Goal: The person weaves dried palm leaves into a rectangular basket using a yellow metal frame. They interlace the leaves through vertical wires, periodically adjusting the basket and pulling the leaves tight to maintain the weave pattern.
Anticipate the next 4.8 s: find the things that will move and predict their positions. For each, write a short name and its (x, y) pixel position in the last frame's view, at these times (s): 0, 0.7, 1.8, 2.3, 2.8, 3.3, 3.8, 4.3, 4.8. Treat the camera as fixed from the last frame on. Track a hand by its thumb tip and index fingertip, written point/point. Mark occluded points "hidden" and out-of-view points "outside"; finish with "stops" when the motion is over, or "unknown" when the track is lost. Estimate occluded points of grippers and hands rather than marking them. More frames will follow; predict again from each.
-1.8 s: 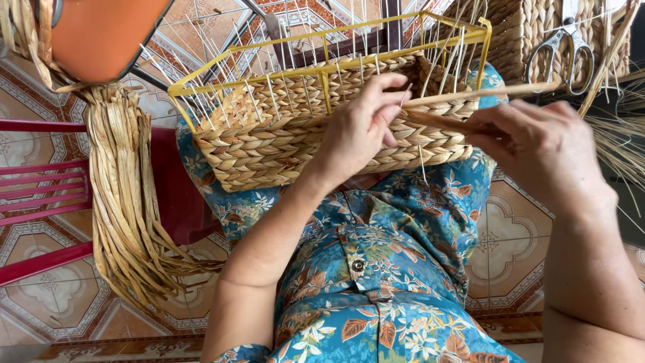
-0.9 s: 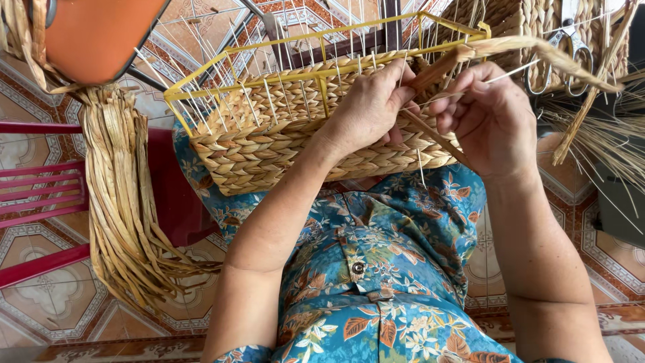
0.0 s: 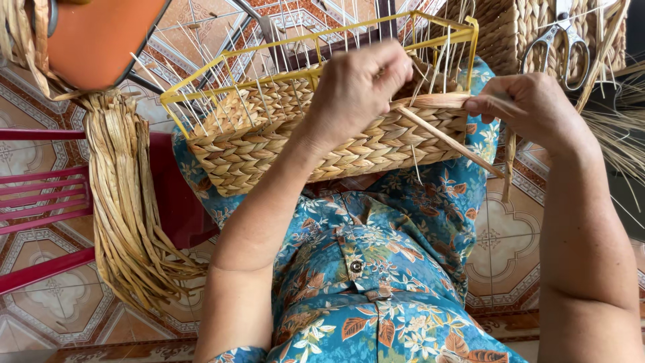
woven basket with yellow metal frame: (317, 121) (312, 120) (319, 121) (317, 117) (319, 115) (314, 139) (313, 132) (312, 127) (312, 127)
long dried palm leaf strand: hidden hidden hidden hidden hidden hidden hidden (100, 213) (379, 176)
left hand: (410, 58)/(405, 75) (416, 69)/(404, 72) (428, 91)/(421, 95) (420, 81)/(420, 87) (426, 87)/(431, 68) (147, 177)/(143, 167) (134, 195)/(125, 196) (115, 181)/(114, 176) (365, 185)/(365, 176)
right hand: (470, 104)/(478, 108) (465, 102)/(474, 113) (467, 89)/(473, 88) (441, 96)/(447, 84) (486, 93)/(501, 84) (495, 124)/(493, 114) (487, 133)/(483, 126) (506, 151)/(505, 135) (501, 135)/(490, 115)

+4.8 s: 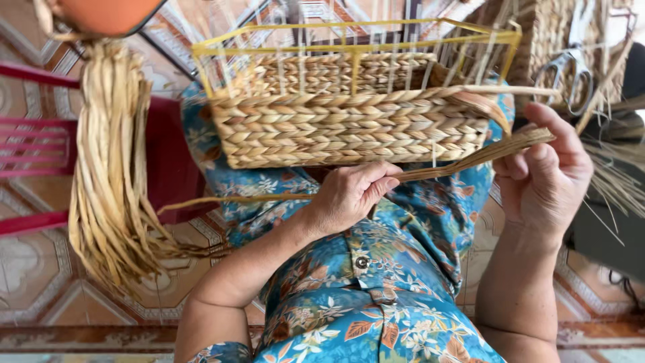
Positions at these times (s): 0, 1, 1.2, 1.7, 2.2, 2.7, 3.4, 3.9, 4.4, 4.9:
long dried palm leaf strand: (413, 174) (490, 104) (471, 102) (575, 145) (539, 129) (495, 123) (499, 149) (513, 149) (509, 126) (542, 72)
left hand: (398, 181)/(399, 172) (464, 105)/(464, 99) (448, 114)/(450, 110) (458, 112)/(455, 106) (462, 100)/(458, 88) (468, 101)/(462, 100) (473, 102)/(469, 102) (482, 101)/(489, 89) (467, 110)/(478, 87) (495, 105)/(490, 94)
right hand: (544, 147)/(533, 127) (503, 111)/(508, 99) (479, 103)/(484, 95) (467, 106)/(481, 103) (483, 164)/(493, 155) (506, 107)/(503, 105) (565, 97)/(586, 59) (527, 114)/(535, 105) (520, 136)/(525, 118) (515, 130)/(510, 126)

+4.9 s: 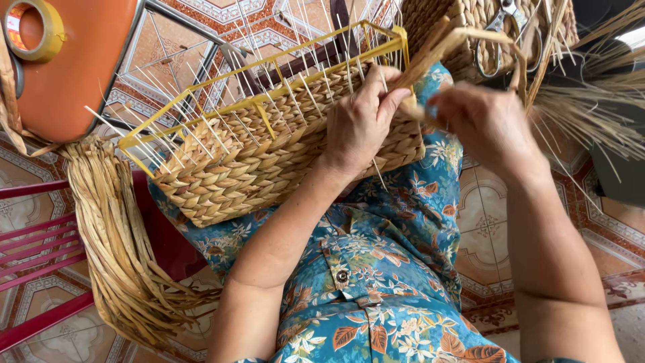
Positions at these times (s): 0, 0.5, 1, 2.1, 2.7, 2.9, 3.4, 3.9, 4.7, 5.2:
long dried palm leaf strand: (433, 48) (425, 23) (462, 71) (463, 96) (482, 82) (483, 95) (510, 88) (536, 120) (534, 74) (579, 95)
left hand: (404, 91)/(395, 83) (400, 97)/(388, 101) (401, 85)/(400, 85) (369, 67)/(374, 61) (401, 125)/(401, 116) (400, 128)/(402, 119) (391, 109)/(402, 93) (396, 91)/(395, 91) (401, 83)/(397, 79) (415, 78)/(403, 76)
right hand: (432, 108)/(429, 105) (395, 69)/(408, 50) (429, 56)/(422, 56) (453, 58)/(447, 64) (558, 50)/(542, 53) (553, 57)/(532, 69) (629, 46)/(617, 52) outside/(642, 171) (433, 132)/(436, 116) (438, 75)/(442, 64)

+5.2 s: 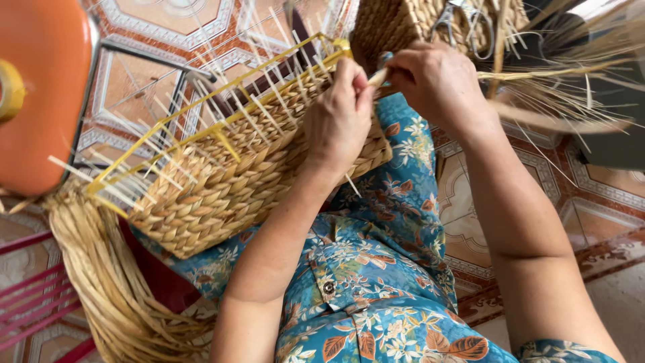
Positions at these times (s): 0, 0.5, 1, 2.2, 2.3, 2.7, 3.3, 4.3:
woven basket with yellow metal frame: (242, 156) (247, 155) (247, 153) (244, 150) (243, 151) (236, 156) (269, 178) (229, 210)
long dried palm leaf strand: (524, 75) (475, 81) (515, 76) (488, 66) (490, 65) (449, 60) (339, 292) (332, 323)
short dried palm leaf strand: (499, 50) (507, 28) outside hidden hidden hidden hidden hidden
left hand: (370, 81)/(358, 81) (372, 87)/(358, 86) (373, 84)/(360, 83) (363, 75)/(357, 72) (361, 75)/(355, 71) (331, 76)/(322, 74) (155, 238)/(149, 227) (209, 248)/(184, 245)
right hand: (391, 74)/(394, 64) (490, 66)/(499, 75) outside (475, 108)/(466, 105) (442, 100)/(433, 95) (392, 94)/(385, 81) (380, 168)/(377, 133) (275, 238)/(250, 233)

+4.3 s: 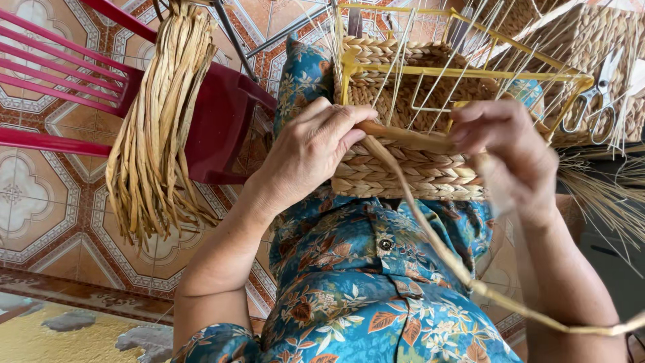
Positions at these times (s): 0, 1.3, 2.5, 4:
long dried palm leaf strand: (459, 267) (443, 271) (438, 268) (445, 275)
left hand: (362, 139)/(366, 116) (361, 122)/(355, 114) (363, 118)/(363, 112) (370, 110)/(368, 101)
right hand: (460, 165)/(452, 145) (382, 126)/(383, 116) (390, 133)/(394, 129) (391, 166)/(384, 166)

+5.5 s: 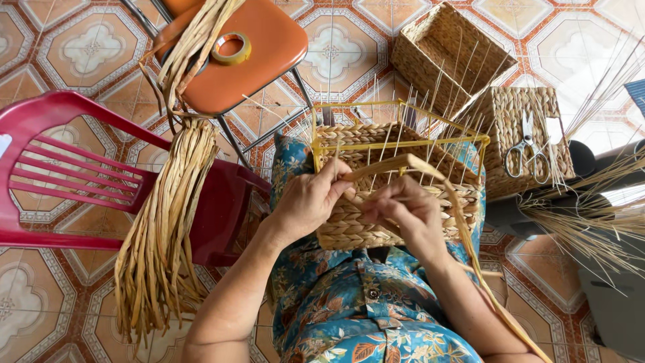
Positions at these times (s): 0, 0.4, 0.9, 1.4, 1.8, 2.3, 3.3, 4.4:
long dried palm leaf strand: (459, 217) (410, 195) (392, 188) (404, 193) (387, 194) (379, 200) (387, 210) (422, 152)
left hand: (348, 183)/(346, 178) (353, 188)/(357, 184) (346, 175)/(350, 166) (349, 175)/(344, 169) (367, 188)/(365, 181) (356, 180)/(351, 172) (357, 183)/(350, 173) (375, 178)/(370, 167)
right hand: (381, 201)/(375, 200) (391, 204)/(397, 182) (405, 195)/(420, 192) (383, 227)/(390, 213) (398, 200)/(402, 194) (384, 170)/(383, 164) (407, 217)/(418, 204) (429, 170)/(413, 172)

